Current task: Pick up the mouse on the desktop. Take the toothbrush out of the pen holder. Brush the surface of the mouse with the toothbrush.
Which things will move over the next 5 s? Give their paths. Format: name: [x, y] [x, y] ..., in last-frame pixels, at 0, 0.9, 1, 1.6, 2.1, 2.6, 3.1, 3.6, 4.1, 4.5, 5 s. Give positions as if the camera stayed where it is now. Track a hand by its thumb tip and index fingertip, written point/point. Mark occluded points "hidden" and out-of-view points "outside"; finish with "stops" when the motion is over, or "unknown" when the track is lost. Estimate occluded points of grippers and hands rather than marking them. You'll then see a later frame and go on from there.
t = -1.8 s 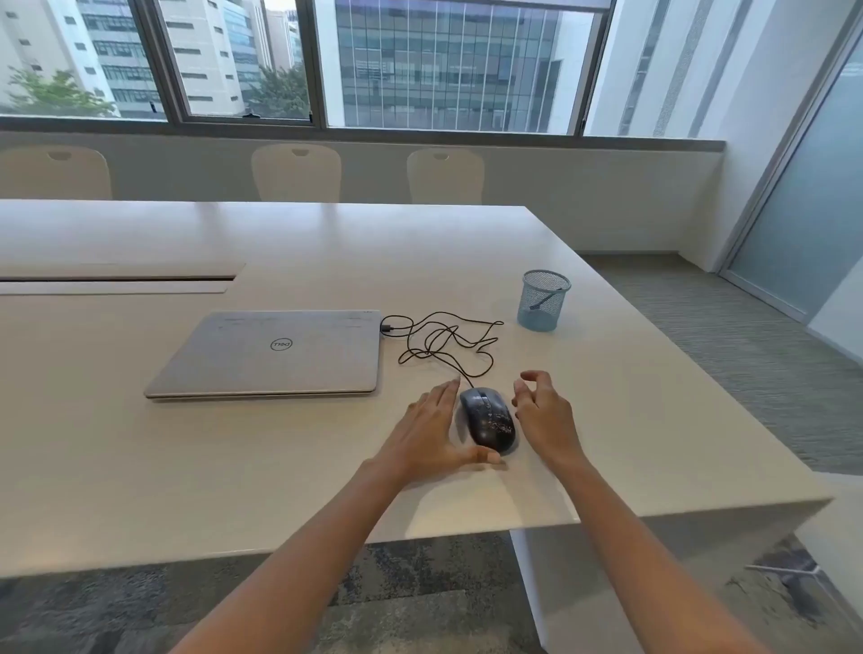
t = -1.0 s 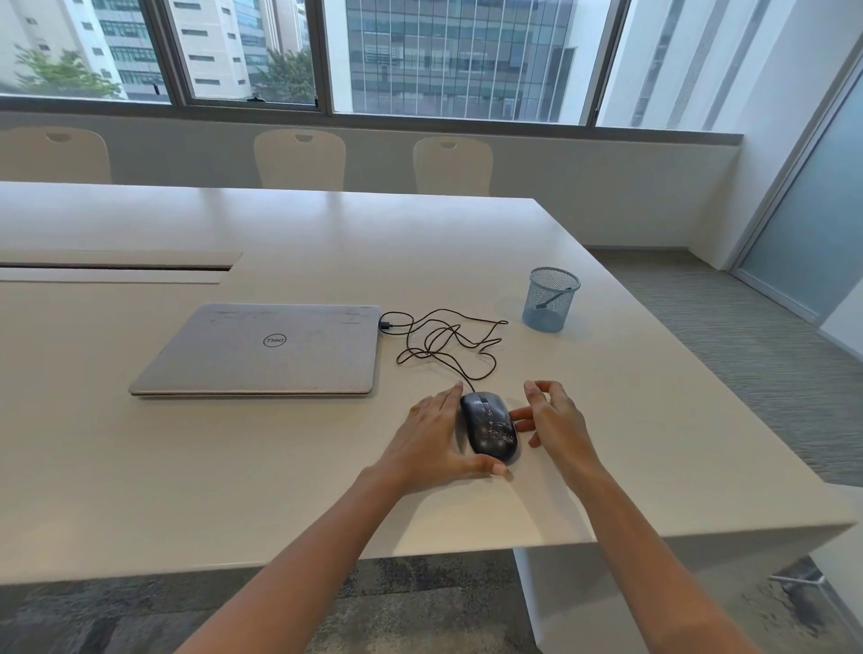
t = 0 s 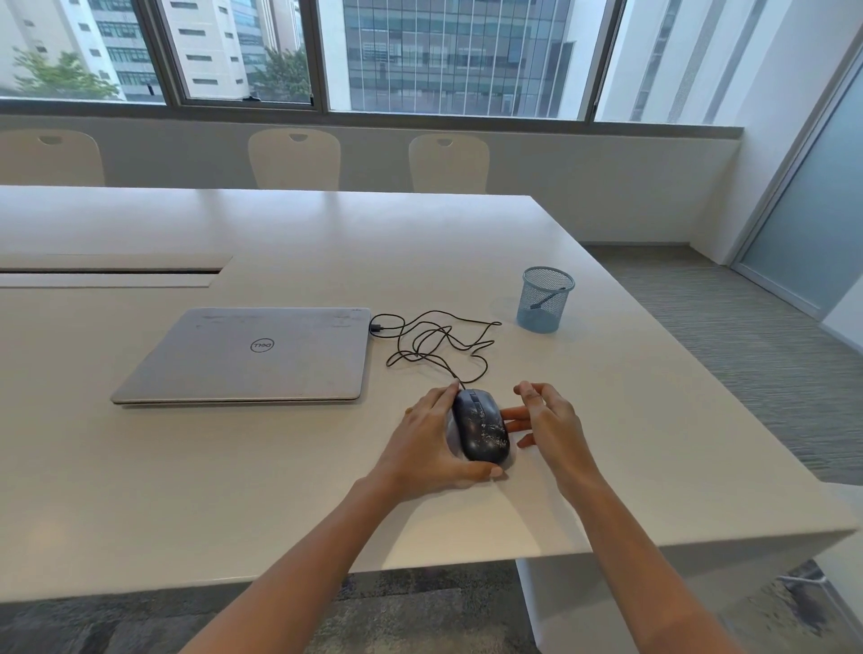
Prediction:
black wired computer mouse: [480, 426] [483, 408] [482, 406] [486, 405] [495, 416] [502, 456] [515, 548] [566, 634] outside outside outside
small blue toothbrush with white bristles: [547, 298] [547, 298] [545, 297] [550, 285] [571, 257] [600, 288] [625, 414] [702, 562] outside [743, 649] [727, 643]
left hand: [507, 469]/[457, 380] [509, 449]/[457, 365] [510, 447]/[457, 364] [513, 445]/[460, 362] [527, 462]/[467, 371] [532, 515]/[474, 398] [550, 639]/[487, 471] outside/[532, 533] outside/[560, 562] outside/[609, 592] outside/[610, 588]
right hand: [526, 384]/[514, 393] [553, 277]/[551, 277] [543, 280]/[547, 283] [550, 274]/[552, 283] [587, 254]/[576, 250] [608, 284]/[609, 278] [643, 397]/[642, 389] [722, 531]/[715, 523] [769, 599]/[760, 601] [747, 585]/[747, 598] [721, 574]/[719, 585]

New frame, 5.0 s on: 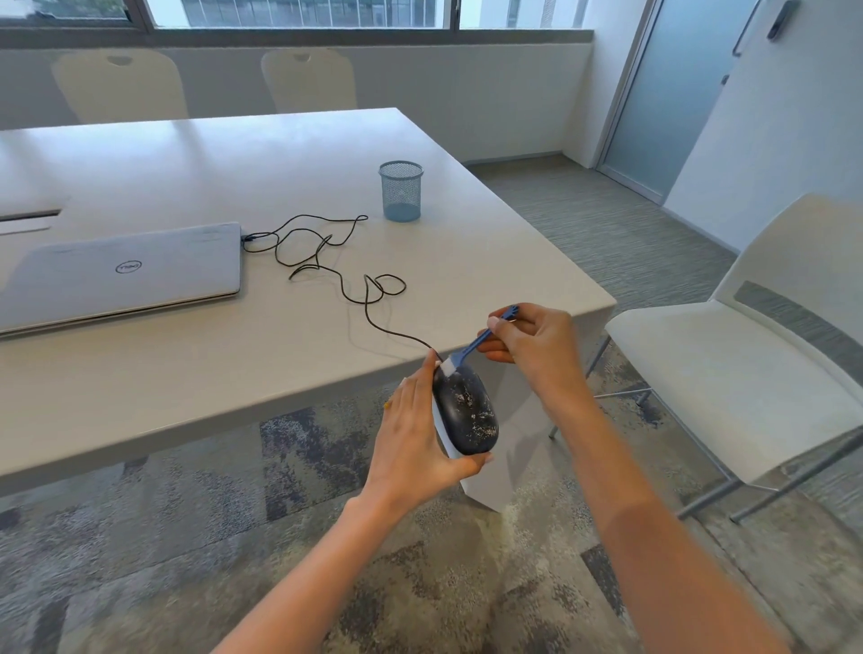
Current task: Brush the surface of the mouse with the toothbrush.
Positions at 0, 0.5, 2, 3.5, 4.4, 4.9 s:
black wired computer mouse: [465, 409] [457, 408] [443, 410] [446, 410] [444, 412] [443, 417]
small blue toothbrush with white bristles: [480, 340] [497, 344] [515, 375] [497, 418] [516, 423] [473, 433]
left hand: [494, 456]/[429, 347] [484, 453]/[423, 354] [470, 455]/[411, 362] [475, 453]/[415, 364] [471, 457]/[413, 368] [470, 464]/[414, 372]
right hand: [494, 319]/[488, 322] [511, 330]/[506, 330] [532, 361]/[526, 362] [515, 417]/[510, 410] [535, 425]/[532, 412] [492, 431]/[488, 420]

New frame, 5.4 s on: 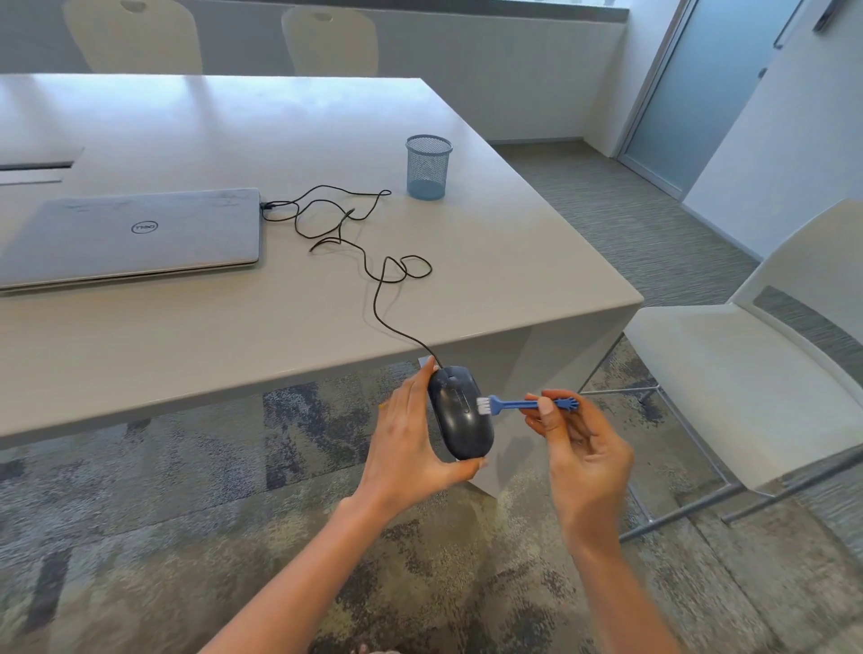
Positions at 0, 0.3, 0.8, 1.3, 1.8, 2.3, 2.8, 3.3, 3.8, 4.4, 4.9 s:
black wired computer mouse: [461, 411] [457, 412] [451, 414] [449, 411] [440, 415] [444, 405] [443, 409] [443, 409] [441, 408] [434, 407] [428, 409]
small blue toothbrush with white bristles: [527, 405] [533, 386] [446, 380] [463, 409] [460, 400] [465, 373] [476, 365] [481, 349] [474, 341] [495, 338] [487, 391]
left hand: [485, 459]/[428, 358] [484, 462]/[421, 353] [479, 454]/[411, 346] [475, 459]/[418, 354] [470, 459]/[409, 358] [469, 454]/[412, 351] [466, 457]/[415, 358] [466, 457]/[414, 357] [466, 455]/[413, 356] [461, 456]/[408, 357] [456, 458]/[403, 363]
right hand: [549, 404]/[544, 394] [545, 377]/[544, 369] [457, 384]/[438, 375] [474, 399]/[460, 394] [474, 400]/[461, 397] [475, 377]/[468, 375] [491, 353]/[486, 355] [500, 335]/[495, 336] [488, 324]/[482, 327] [510, 324]/[504, 326] [493, 376]/[485, 381]

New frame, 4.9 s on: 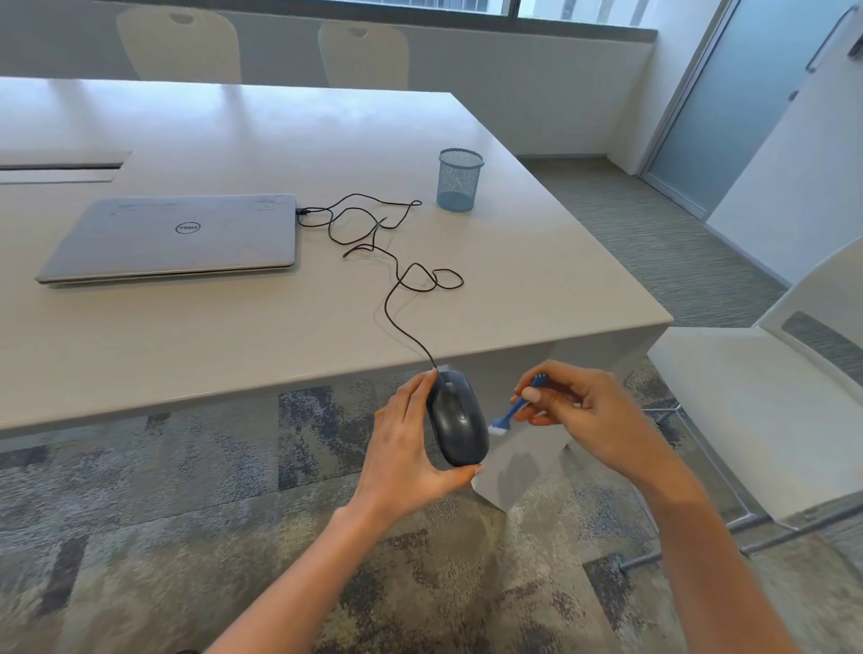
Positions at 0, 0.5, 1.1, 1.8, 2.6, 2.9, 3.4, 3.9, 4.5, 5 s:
small blue toothbrush with white bristles: [519, 403] [523, 421] [511, 415] [536, 420] [502, 456] [548, 439] [555, 413] [515, 420] [503, 412] [500, 421]
left hand: [484, 468]/[433, 370] [488, 453]/[433, 360] [488, 457]/[435, 365] [487, 455]/[432, 361] [490, 461]/[442, 367] [491, 462]/[440, 366] [489, 460]/[439, 366] [502, 463]/[451, 368] [489, 469]/[444, 362] [483, 469]/[442, 366]
right hand: [526, 388]/[518, 392] [537, 398]/[526, 411] [526, 414]/[518, 414] [559, 418]/[545, 419] [527, 456]/[513, 451] [571, 442]/[557, 436] [571, 421]/[559, 414] [534, 425]/[525, 410] [525, 423]/[508, 415] [506, 423]/[500, 417]

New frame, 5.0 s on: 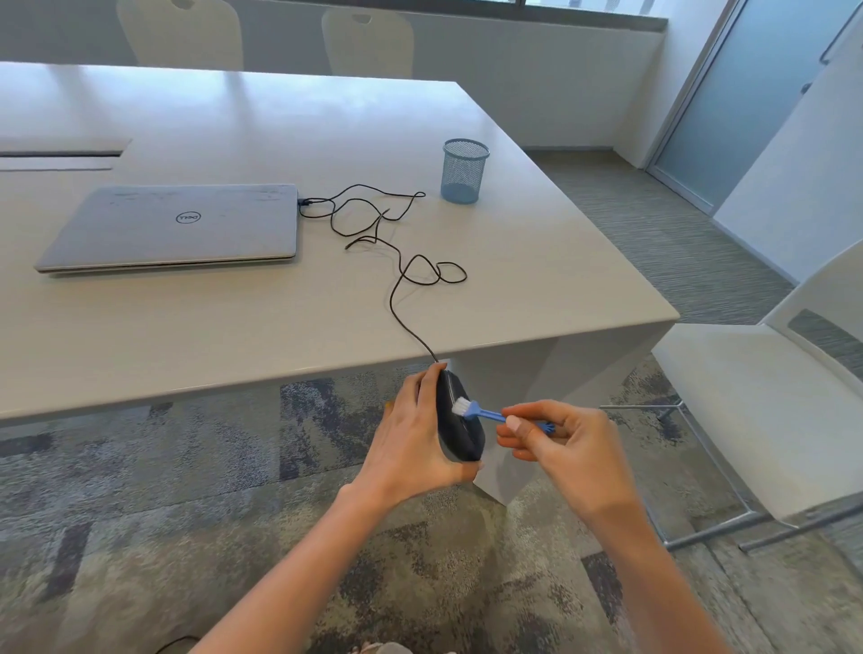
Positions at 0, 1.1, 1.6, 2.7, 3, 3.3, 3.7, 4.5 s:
small blue toothbrush with white bristles: [503, 418] [515, 371] [505, 377] [513, 426] [521, 422] [503, 410] [501, 392] [537, 420]
left hand: [484, 466]/[444, 361] [493, 484]/[465, 370] [492, 479]/[458, 366] [491, 462]/[444, 352] [488, 464]/[443, 364] [487, 471]/[448, 372] [486, 473]/[446, 372] [481, 464]/[437, 366]
right hand: [509, 420]/[503, 415] [523, 370]/[517, 369] [513, 385]/[500, 376] [531, 423]/[506, 414] [540, 419]/[527, 414] [519, 409]/[511, 409] [515, 388]/[508, 393] [549, 419]/[542, 422]

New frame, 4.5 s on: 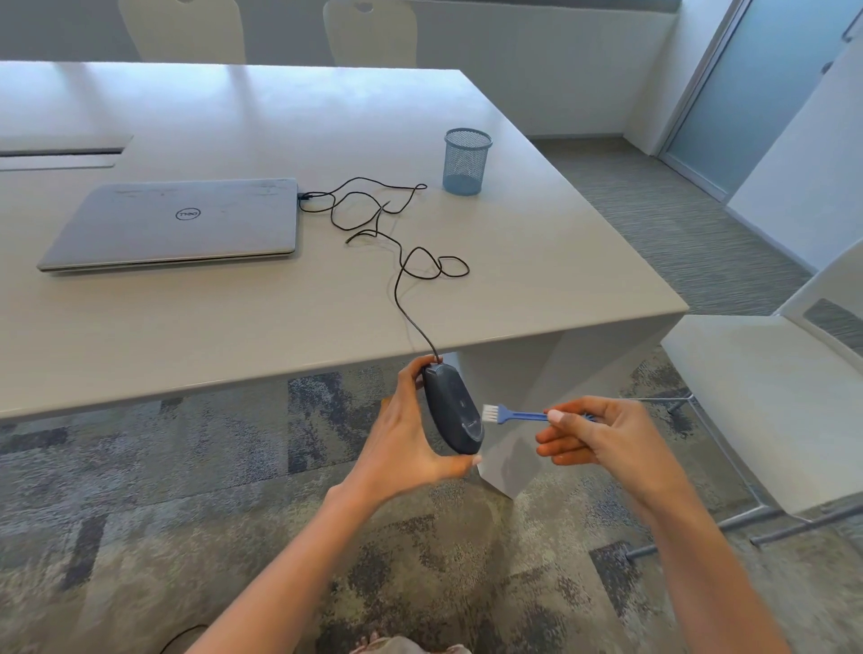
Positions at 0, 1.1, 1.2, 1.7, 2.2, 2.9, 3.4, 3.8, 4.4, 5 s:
black wired computer mouse: [452, 409] [467, 416] [469, 418] [464, 413] [461, 415] [466, 417] [471, 416] [470, 416] [473, 404] [471, 397]
small blue toothbrush with white bristles: [538, 417] [514, 378] [519, 389] [525, 365] [509, 404] [502, 434] [518, 431] [509, 434] [521, 422] [515, 420]
left hand: [481, 461]/[436, 362] [494, 469]/[457, 365] [495, 470]/[459, 365] [488, 466]/[448, 355] [486, 470]/[447, 363] [486, 469]/[456, 367] [492, 465]/[461, 364] [491, 464]/[461, 363] [501, 456]/[455, 339] [504, 460]/[461, 345]
right hand: [550, 416]/[543, 418] [526, 378]/[521, 382] [528, 387]/[522, 389] [530, 367]/[531, 364] [510, 395]/[516, 397] [512, 439]/[514, 441] [514, 420]/[498, 406] [505, 432]/[490, 395] [507, 424]/[497, 397] [504, 420]/[488, 400]

